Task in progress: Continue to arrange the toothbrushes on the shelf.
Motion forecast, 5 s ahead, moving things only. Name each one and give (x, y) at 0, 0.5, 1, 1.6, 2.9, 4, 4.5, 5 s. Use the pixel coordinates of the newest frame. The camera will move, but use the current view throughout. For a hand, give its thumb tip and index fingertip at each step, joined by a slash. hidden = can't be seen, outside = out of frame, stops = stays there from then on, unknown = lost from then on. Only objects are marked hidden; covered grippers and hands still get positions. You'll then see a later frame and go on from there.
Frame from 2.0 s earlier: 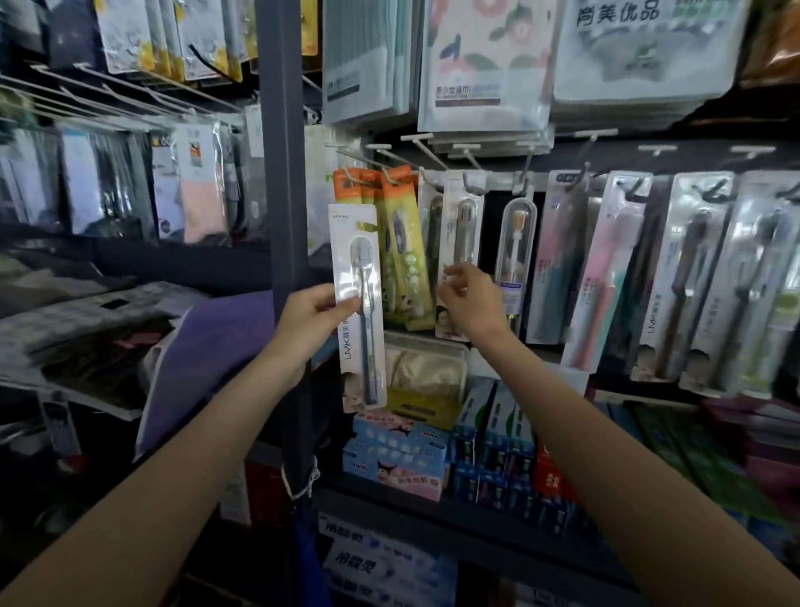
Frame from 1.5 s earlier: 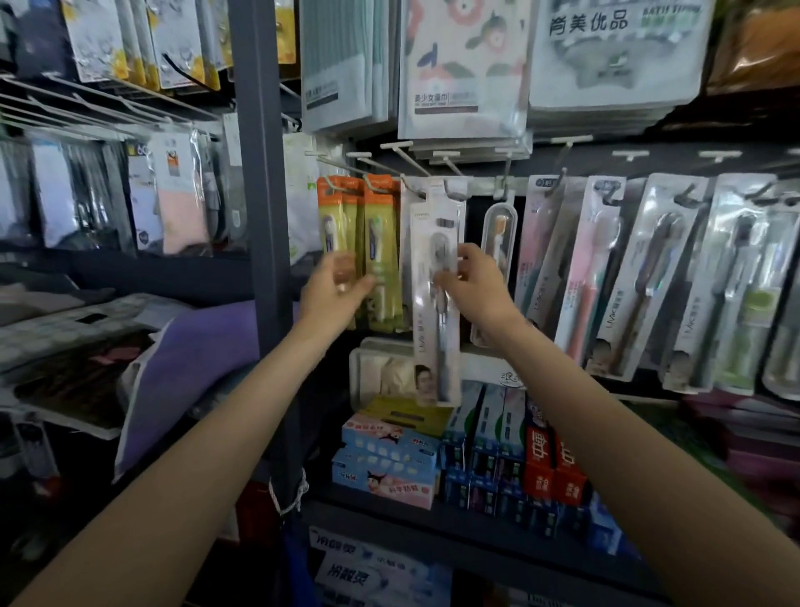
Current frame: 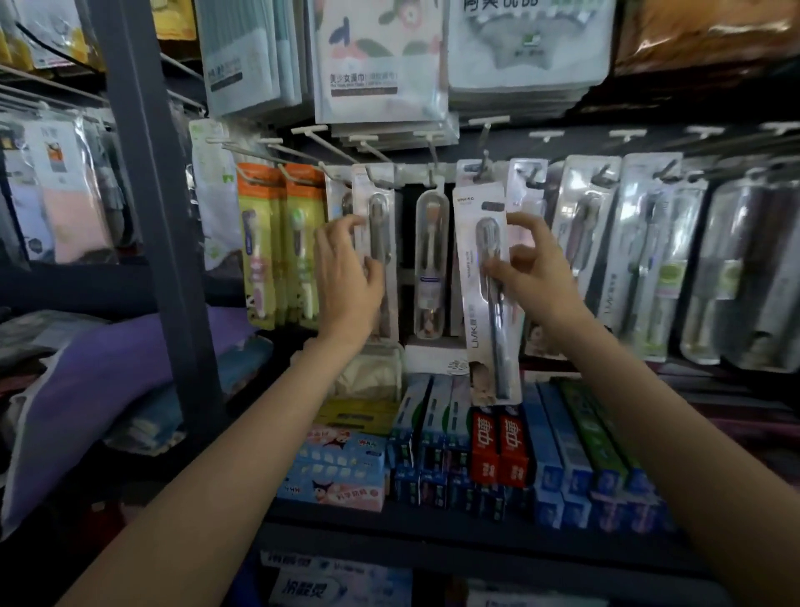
white LMK toothbrush pack with grey-blue brush: (488, 294) (619, 287) (630, 274) (575, 255) (583, 259) stops
pink and teal pack with blue toothbrush: (472, 232) (472, 232) (472, 232) (472, 232) (472, 232) (470, 246) (450, 251) (438, 245)
pink and teal pack with pink toothbrush: (526, 207) (526, 258) (523, 258) (519, 252) stops
toothbrush in clear rounded case: (430, 265) (430, 265) (430, 265) (430, 265) (454, 252) (425, 238) stops
left hand: (366, 257)/(358, 220) (527, 264)/(505, 230) (507, 265)/(500, 242) (436, 313)/(431, 295) (360, 307)/(341, 292) (367, 309)/(348, 292) (391, 286)/(385, 265) (406, 292)/(409, 283)
right hand: (485, 256)/(497, 221) (606, 234)/(609, 225) (621, 220)/(635, 220) (543, 272)/(539, 256) (463, 303)/(487, 278) (456, 300)/(478, 283) (423, 293)/(435, 287) (466, 296)/(470, 275)

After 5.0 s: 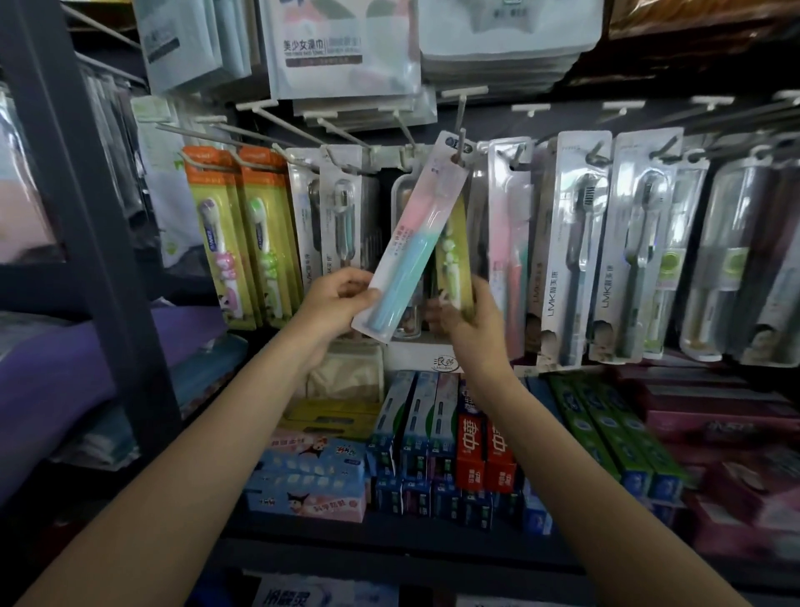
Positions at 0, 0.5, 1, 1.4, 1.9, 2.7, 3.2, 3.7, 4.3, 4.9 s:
pink and teal pack with blue toothbrush: (412, 238) (417, 238) (422, 231) (443, 235) stops
yellow pack with green children's toothbrush: (454, 260) (472, 279) (487, 321) (302, 278) (245, 262) (311, 250) (292, 272) (302, 272) (309, 267) (282, 266)
yellow pack with pink children's toothbrush: (221, 238) (221, 238) (221, 238) (221, 238) (221, 238) (211, 224) (203, 225) (209, 221) (219, 220) (200, 211)
left hand: (380, 290)/(383, 280) (382, 288)/(383, 276) (379, 295)/(378, 282) (277, 262)/(250, 232) (209, 241)/(184, 215) (238, 241)/(180, 211) (227, 241)/(180, 212) (235, 241)/(192, 214) (253, 251)/(197, 216) (218, 252)/(193, 178)
right hand: (445, 293)/(450, 270) (496, 324)/(494, 273) (527, 385)/(541, 354) (348, 336)/(351, 301) (289, 278)/(278, 247) (363, 271)/(350, 252) (326, 282)/(324, 277) (341, 286)/(335, 276) (348, 276)/(344, 268) (329, 288)/(318, 285)

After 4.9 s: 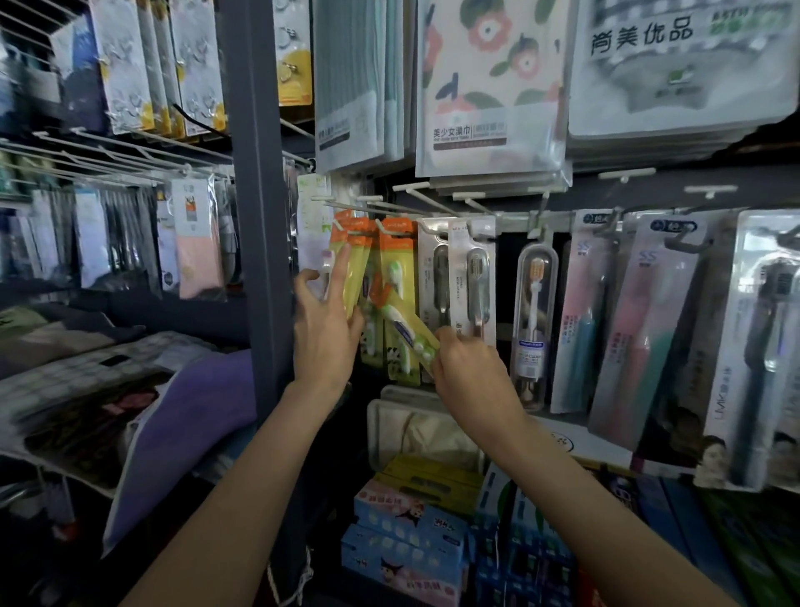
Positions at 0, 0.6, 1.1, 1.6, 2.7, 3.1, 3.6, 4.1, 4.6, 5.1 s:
yellow pack with green children's toothbrush: (410, 328) (385, 285) (369, 307) (369, 307) hidden hidden hidden hidden hidden hidden
yellow pack with green children's toothbrush: (399, 282) (399, 282) (396, 296) (391, 296) (380, 291) (374, 302) (393, 288) (387, 288) hidden hidden
yellow pack with green children's toothbrush: hidden hidden hidden hidden (395, 263) (395, 263) (395, 263) (395, 263) (388, 303) (388, 309)
right hand: (451, 353)/(439, 348) (410, 312)/(406, 299) (414, 316)/(424, 294) (381, 307)/(407, 301) (396, 310)/(396, 266) (390, 324)/(393, 276) (403, 312)/(412, 274) (393, 296)/(405, 262) (396, 327)/(421, 324) (396, 327)/(402, 335)

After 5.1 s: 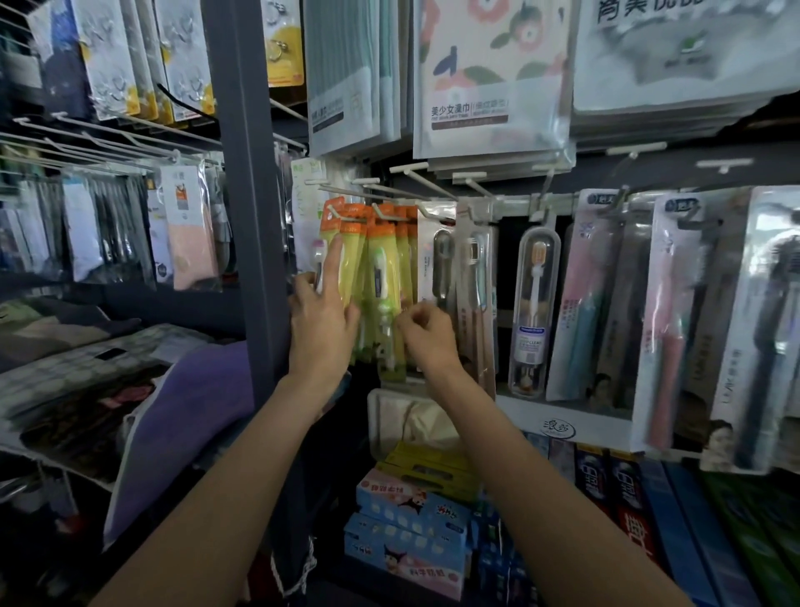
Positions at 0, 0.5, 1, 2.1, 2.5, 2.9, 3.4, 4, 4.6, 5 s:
yellow pack with green children's toothbrush: (388, 294) (400, 299) (422, 305) (413, 318) (388, 300) (382, 284) (367, 280) (366, 271) (366, 271) hidden
yellow pack with pink children's toothbrush: (340, 265) (342, 266) (344, 266) (341, 270) (345, 264) (346, 268) (337, 271) (324, 290) (366, 284) (347, 302)
left hand: (350, 300)/(336, 234) (349, 301)/(335, 236) (350, 300)/(336, 234) (350, 299)/(335, 235) (350, 301)/(335, 236) (352, 300)/(335, 237) (366, 314)/(342, 244) (374, 355)/(308, 284) (342, 339)/(303, 290) (341, 344)/(302, 291)
right hand: (396, 315)/(402, 323) (398, 306)/(391, 305) (413, 298)/(421, 311) (401, 301)/(410, 319) (386, 287)/(386, 291) (383, 289)/(382, 286) (366, 289)/(360, 269) (327, 299)/(343, 317) (389, 271)/(386, 241) (376, 279)/(374, 260)

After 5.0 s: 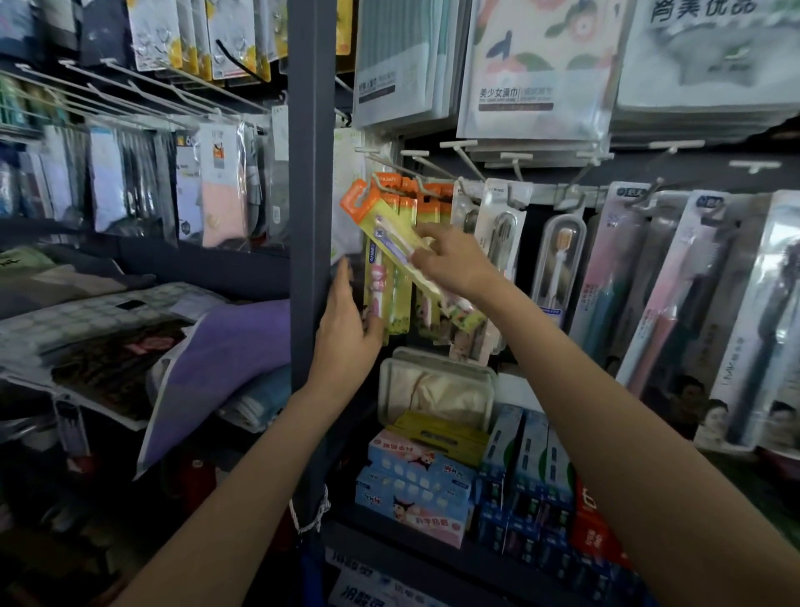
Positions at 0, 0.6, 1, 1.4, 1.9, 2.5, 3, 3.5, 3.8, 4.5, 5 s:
white LMK toothbrush pack with brown brush: (498, 250) (498, 250) (498, 250) (498, 250) (498, 250) (498, 250) (498, 250) (498, 250) (502, 274) (524, 272) (500, 269)
yellow pack with pink children's toothbrush: (410, 257) (459, 242) (437, 260) (437, 260) (437, 260) (437, 260) hidden hidden hidden hidden hidden
yellow pack with pink children's toothbrush: (378, 275) (378, 250) (382, 240) (393, 237) (391, 244) (441, 266) (426, 258) stops
left hand: (374, 306)/(342, 253) (392, 280)/(345, 233) (397, 269)/(370, 251) (408, 270)/(388, 261) (376, 276)/(373, 261) (385, 301)/(396, 269) (376, 306)/(371, 275) (386, 298)/(371, 262) (430, 321)/(419, 277) (470, 309)/(462, 279) (459, 316)/(465, 291)
right hand: (413, 248)/(410, 231) (465, 251)/(463, 254) (442, 273)/(444, 261) (393, 225)/(388, 196) (405, 215)/(389, 215) (465, 242)/(459, 241) (476, 281)/(468, 272) (522, 294)/(513, 292) (492, 313)/(502, 306) (544, 308)/(548, 295) (557, 350)/(559, 336)

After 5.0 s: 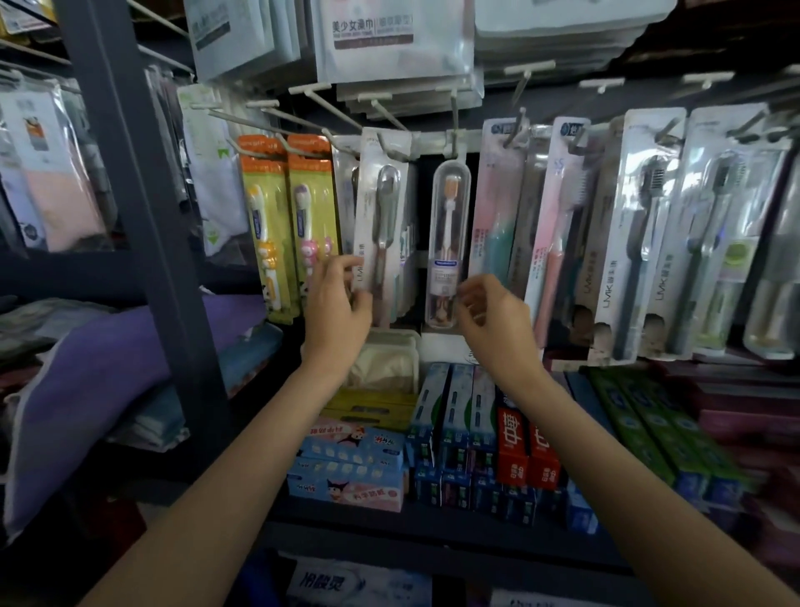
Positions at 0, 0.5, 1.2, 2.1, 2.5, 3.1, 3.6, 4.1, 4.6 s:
pink and teal pack with blue toothbrush: (496, 207) (496, 207) (501, 216) (467, 224) (483, 225) (458, 262) (728, 259) outside outside
pink and teal pack with pink toothbrush: (554, 238) (554, 238) (594, 250) (607, 227) (601, 227) (590, 240) (568, 227) stops
left hand: (358, 285)/(360, 257) (498, 283)/(488, 250) (523, 278)/(485, 240) (444, 256)/(441, 245) (481, 286)/(475, 269) (453, 318)/(449, 304) (595, 284)/(606, 268) (702, 251)/(682, 198) (703, 258)/(699, 206)
right hand: (459, 302)/(459, 288) (572, 282)/(585, 248) (597, 282)/(620, 240) (637, 268)/(648, 226) (623, 273)/(637, 229) (610, 298)/(634, 260) (708, 272)/(711, 265) outside outside

